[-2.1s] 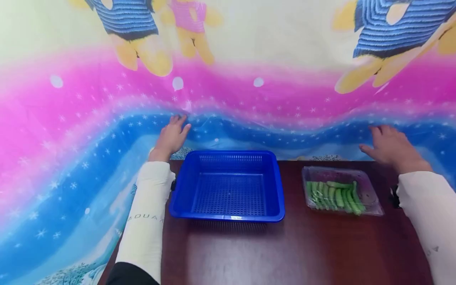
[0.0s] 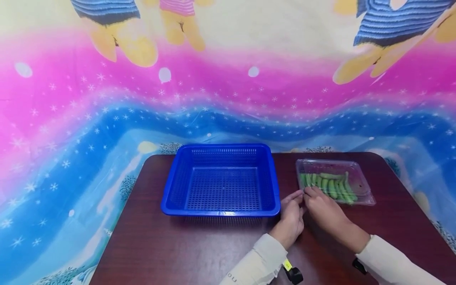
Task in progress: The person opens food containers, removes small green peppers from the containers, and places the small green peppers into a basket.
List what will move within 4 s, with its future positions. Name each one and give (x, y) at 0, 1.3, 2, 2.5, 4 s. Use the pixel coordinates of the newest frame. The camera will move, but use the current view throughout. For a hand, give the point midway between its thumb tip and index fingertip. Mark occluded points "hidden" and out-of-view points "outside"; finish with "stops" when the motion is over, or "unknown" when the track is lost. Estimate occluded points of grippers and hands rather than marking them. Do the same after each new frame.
left hand: (308, 193) (307, 195) (303, 196) (313, 207) (365, 208)
right hand: (310, 199) (308, 198) (305, 198) (313, 201) (367, 204)

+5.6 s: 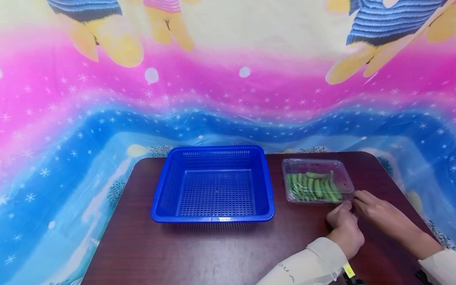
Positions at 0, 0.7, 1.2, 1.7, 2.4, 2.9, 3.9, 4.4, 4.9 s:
clear plastic clamshell container: (318, 180) (317, 181) (317, 181) (318, 181) (319, 181) (318, 182) (303, 180) stops
right hand: (363, 204) (357, 205) (353, 204) (354, 206) (357, 204) (365, 196) unknown

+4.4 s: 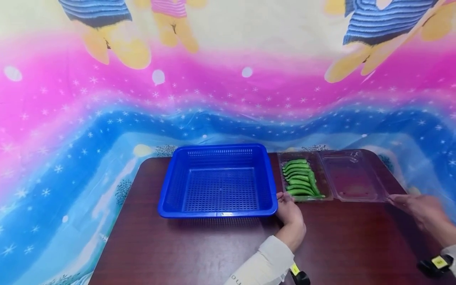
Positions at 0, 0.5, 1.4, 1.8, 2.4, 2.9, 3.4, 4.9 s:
left hand: (289, 194) (286, 192) (286, 192) (287, 193) (287, 193) (288, 192) (287, 193) (232, 157)

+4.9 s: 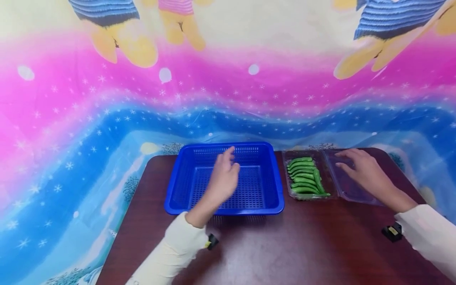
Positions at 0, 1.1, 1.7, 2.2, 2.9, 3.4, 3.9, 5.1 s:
small green pepper: hidden hidden hidden (299, 176) (294, 164) (274, 154) (246, 151) (196, 166)
left hand: (238, 155) (189, 210) (186, 208) (183, 208) (189, 208) (189, 205) (179, 208) (180, 207)
right hand: (339, 161) (301, 190) (298, 191) (300, 179) (296, 166) (276, 156) (246, 153) (197, 167)

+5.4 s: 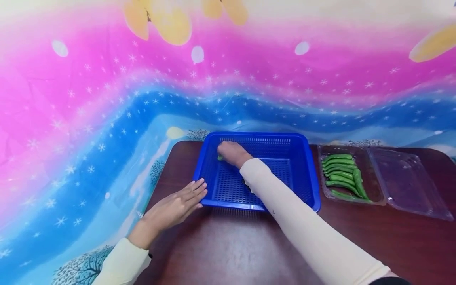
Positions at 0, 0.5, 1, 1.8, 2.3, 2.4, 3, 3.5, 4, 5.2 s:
small green pepper: (223, 158) (224, 158) (238, 159) stops
small green pepper: (343, 179) (343, 179) (343, 179) (343, 179) (343, 179) (343, 179) (340, 177) (338, 177) (339, 179) (312, 150)
right hand: (224, 160) (224, 158) (227, 155) (305, 143) (345, 173) (346, 179) (346, 189) (345, 188) (344, 181) (317, 150)

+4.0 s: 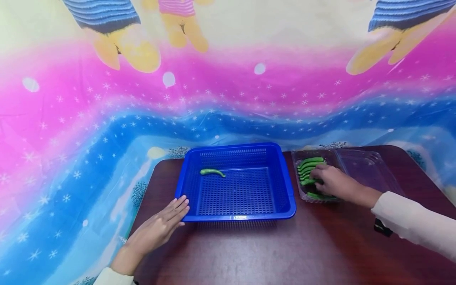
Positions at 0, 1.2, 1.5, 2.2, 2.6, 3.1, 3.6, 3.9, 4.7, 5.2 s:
small green pepper: (311, 181) (282, 156) (265, 155) (223, 160) (211, 167) (210, 175) (209, 178) (209, 178) (214, 178) (214, 178)
right hand: (316, 183) (288, 156) (269, 155) (226, 161) (218, 165) (216, 173) (211, 175) (212, 176) (215, 172) (247, 148)

